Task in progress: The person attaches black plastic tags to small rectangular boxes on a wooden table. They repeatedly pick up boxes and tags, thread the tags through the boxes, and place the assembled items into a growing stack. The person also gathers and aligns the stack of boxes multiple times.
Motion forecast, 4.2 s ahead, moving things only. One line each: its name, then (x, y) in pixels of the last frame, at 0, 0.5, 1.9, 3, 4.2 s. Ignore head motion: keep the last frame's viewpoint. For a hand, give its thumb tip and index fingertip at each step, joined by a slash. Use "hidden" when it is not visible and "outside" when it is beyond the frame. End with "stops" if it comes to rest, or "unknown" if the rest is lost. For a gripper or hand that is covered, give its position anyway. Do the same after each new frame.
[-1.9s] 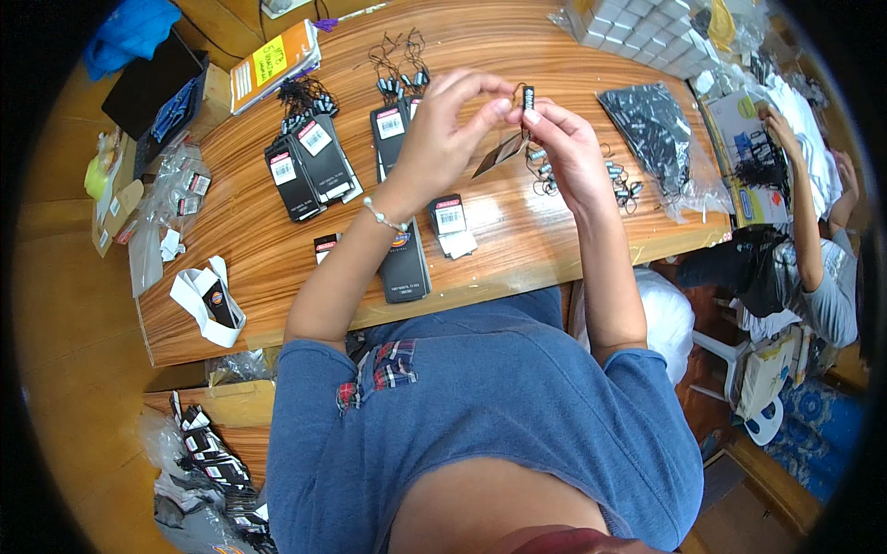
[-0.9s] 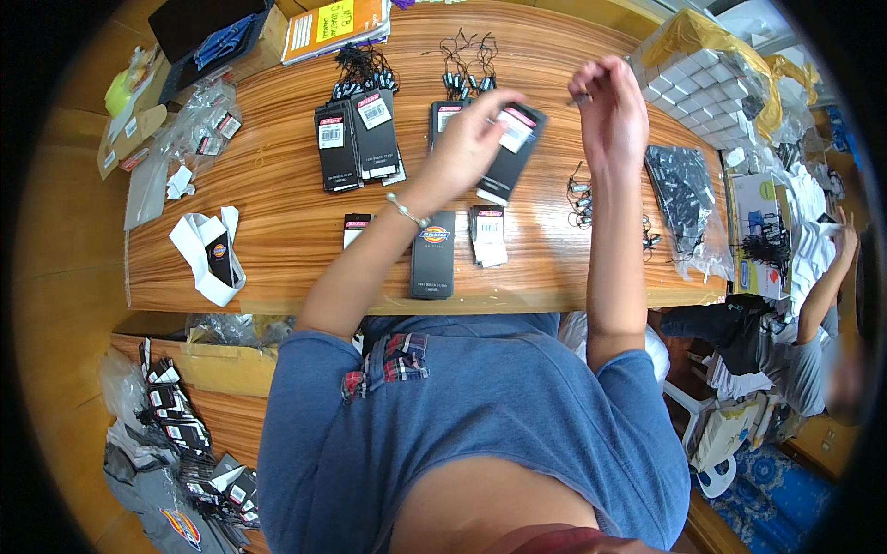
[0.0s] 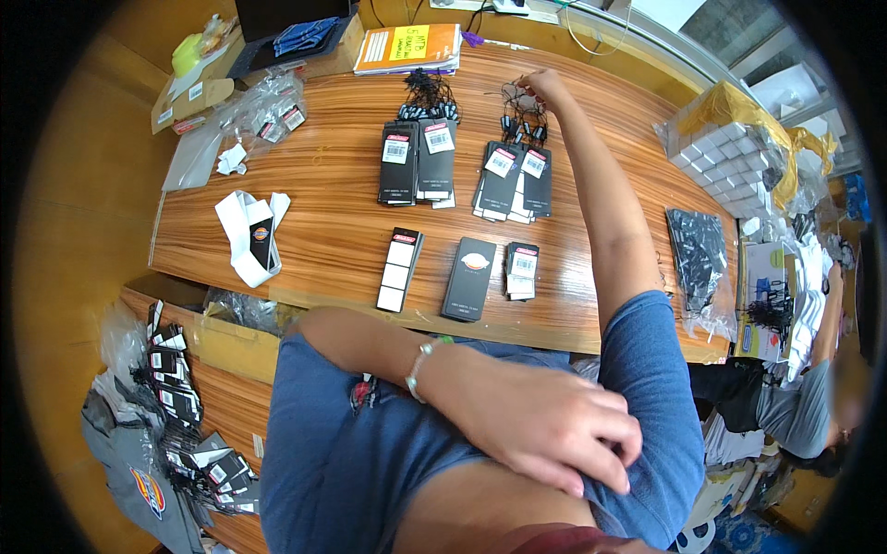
black Dickies logo card: (470, 278) (470, 278) (467, 270) (492, 258) (346, 249)
small barcode label: (523, 266) (523, 266) (534, 262) (499, 244) hidden
left hand: (581, 491)/(619, 480) outside (470, 250)/(470, 224) (495, 245)/(503, 211) (336, 236)/(339, 212)
right hand: (516, 80)/(520, 87) (553, 122)/(549, 122) (542, 258)/(542, 242) (517, 246)/(529, 219) (571, 160)/(568, 159)

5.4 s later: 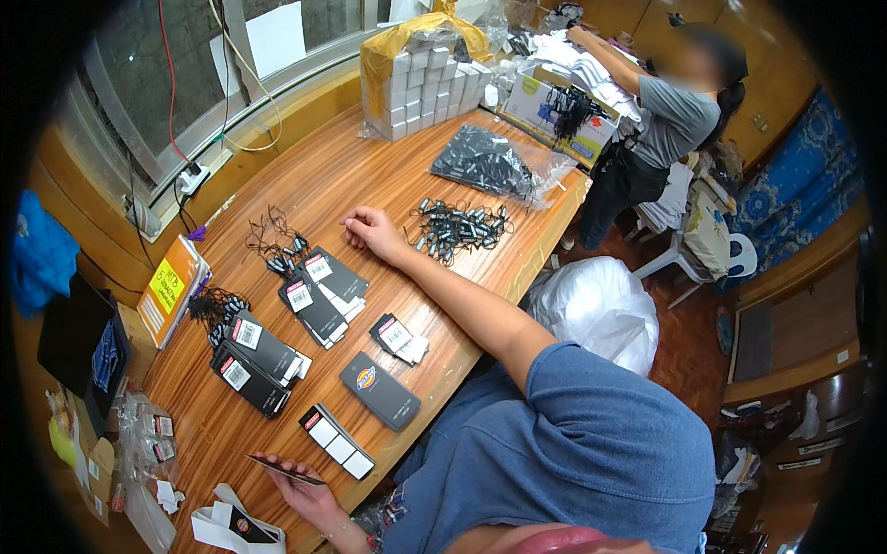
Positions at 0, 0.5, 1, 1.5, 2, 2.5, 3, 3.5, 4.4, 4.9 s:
black Dickies logo card: (287, 470) (288, 469) (289, 469) (288, 470) (294, 453) (301, 435) (299, 420) (300, 421) (298, 419) (317, 435)
left hand: (274, 472)/(259, 453) (275, 471)/(259, 451) (276, 471)/(259, 450) (275, 470)/(260, 450) (287, 462)/(271, 446) (280, 444)/(267, 430) (280, 432)/(268, 418) (281, 432)/(268, 417) (279, 431)/(267, 420) (289, 439)/(275, 420)

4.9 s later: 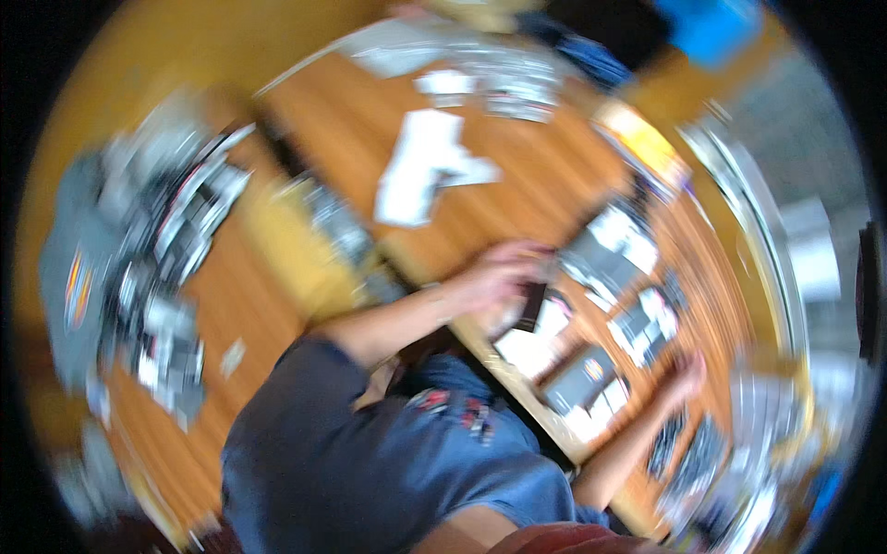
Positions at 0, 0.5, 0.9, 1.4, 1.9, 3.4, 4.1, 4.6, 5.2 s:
black Dickies logo card: (535, 296) (503, 251) (500, 249) (499, 248) (500, 247) (492, 264) (496, 255) (598, 341) (745, 453)
left hand: (538, 267)/(550, 251) (511, 238)/(521, 220) (505, 237)/(516, 222) (505, 238)/(518, 222) (505, 237)/(516, 220) (506, 245)/(518, 225) (525, 228)/(539, 224) (598, 324)/(622, 314) (752, 441)/(768, 440)
right hand: (697, 359)/(696, 352) (692, 346)/(689, 340) (691, 347)/(688, 341) (690, 345)/(688, 340) (691, 345)/(688, 340) (642, 307)/(638, 283) (732, 553)/(738, 540) outside/(732, 540) (730, 547)/(723, 542)

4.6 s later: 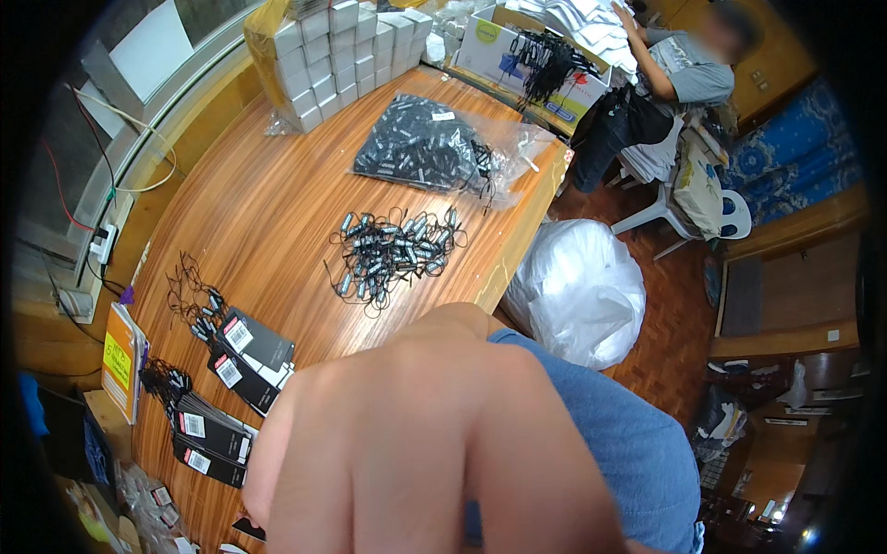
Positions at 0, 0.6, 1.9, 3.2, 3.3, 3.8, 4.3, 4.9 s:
black Dickies logo card: (249, 528) (249, 447) (244, 501) (242, 500) (242, 500) (241, 499) (250, 491) (247, 492)
left hand: (236, 537)/(219, 522) (222, 441)/(189, 428) (222, 509)/(209, 481) (227, 490)/(217, 468) (228, 490)/(217, 468) (227, 488)/(216, 466) (230, 483)/(218, 465) (233, 489)/(216, 468)
right hand: outside (548, 507)/(521, 491) (520, 270)/(399, 361) (250, 360)/(231, 351) (250, 398)/(228, 358) (232, 425)/(228, 374) (385, 248)/(291, 265) (395, 186)/(268, 204)

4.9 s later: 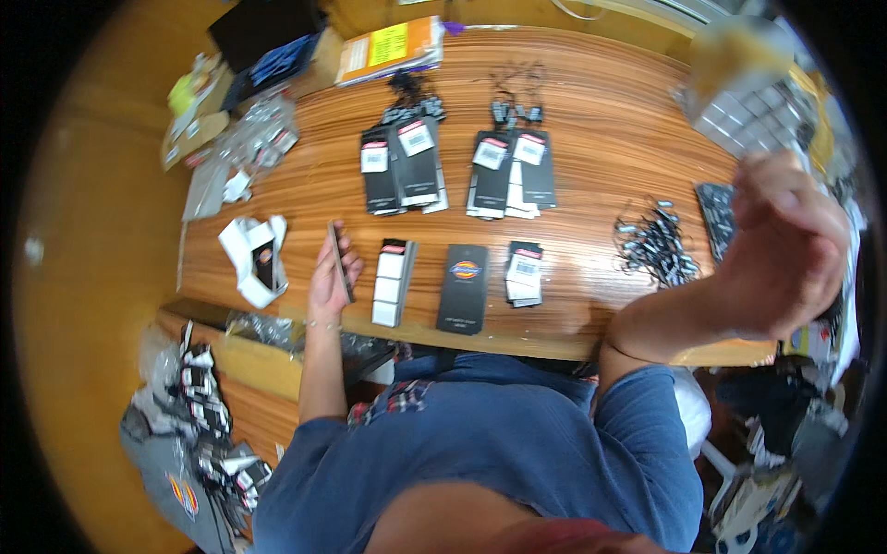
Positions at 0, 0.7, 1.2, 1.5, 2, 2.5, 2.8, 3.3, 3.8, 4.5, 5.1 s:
black Dickies logo card: (341, 262) (398, 227) (582, 140) (593, 153) stops
small barcode label: hidden (391, 204) (582, 122) (586, 137) stops
stack of black hang tags with cords: (378, 172) (378, 172) (378, 172) (378, 172) (382, 174) (388, 170) (386, 174) (385, 173) (366, 178) (328, 188) (328, 181)
left hand: (334, 249)/(337, 222) (381, 206)/(379, 177) (364, 133)/(345, 123) (376, 154)/(370, 152) (393, 141)/(396, 143) (404, 144)/(396, 148) (406, 142)/(399, 143) (408, 139)/(405, 142) (377, 142)/(381, 146) (308, 169)/(333, 147) (324, 169)/(344, 152)
right hand: (825, 259)/(781, 184) (459, 158)/(452, 136) (588, 117)/(575, 98) (590, 127)/(583, 117) (430, 137)/(441, 115) (426, 142)/(419, 113) (430, 144)/(424, 114) (430, 146)/(427, 115) (437, 144)/(433, 114) (366, 177)/(360, 163) (338, 209)/(360, 159)

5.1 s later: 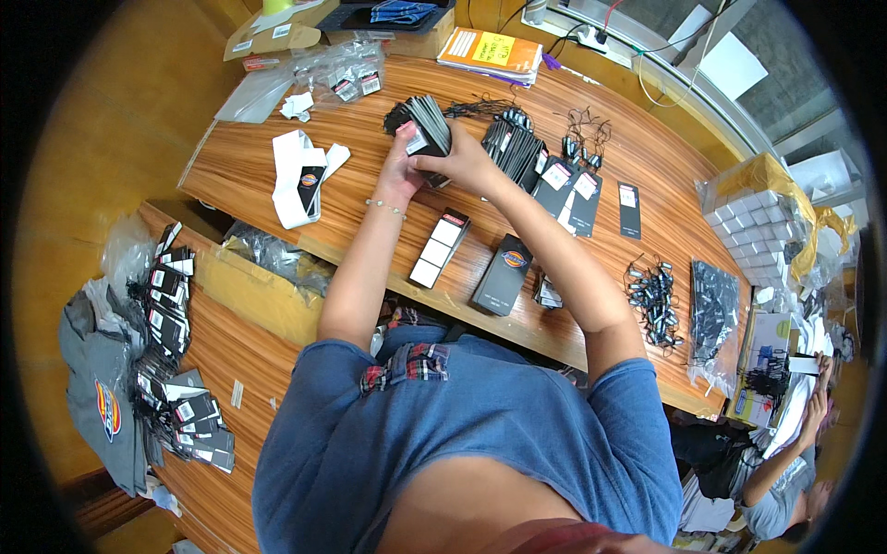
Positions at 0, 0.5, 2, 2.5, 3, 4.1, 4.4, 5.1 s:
stack of black hang tags with cords: (421, 134) (397, 129) (398, 163) (493, 124) (669, 183) (690, 251) (694, 233) (696, 232)
left hand: (409, 123)/(427, 118) (368, 138)/(384, 127) (406, 184)/(393, 146) (460, 107)/(483, 89) (634, 161)/(681, 131) (691, 152)/(701, 148) (659, 215)/(702, 142) (683, 216)/(669, 206)
right hand: (413, 163)/(442, 131) (397, 150)/(406, 107) (431, 179)/(418, 149) (470, 124)/(471, 133) (684, 169)/(640, 154) (715, 243)/(676, 216) (707, 219)/(670, 203) (689, 240)/(663, 223)

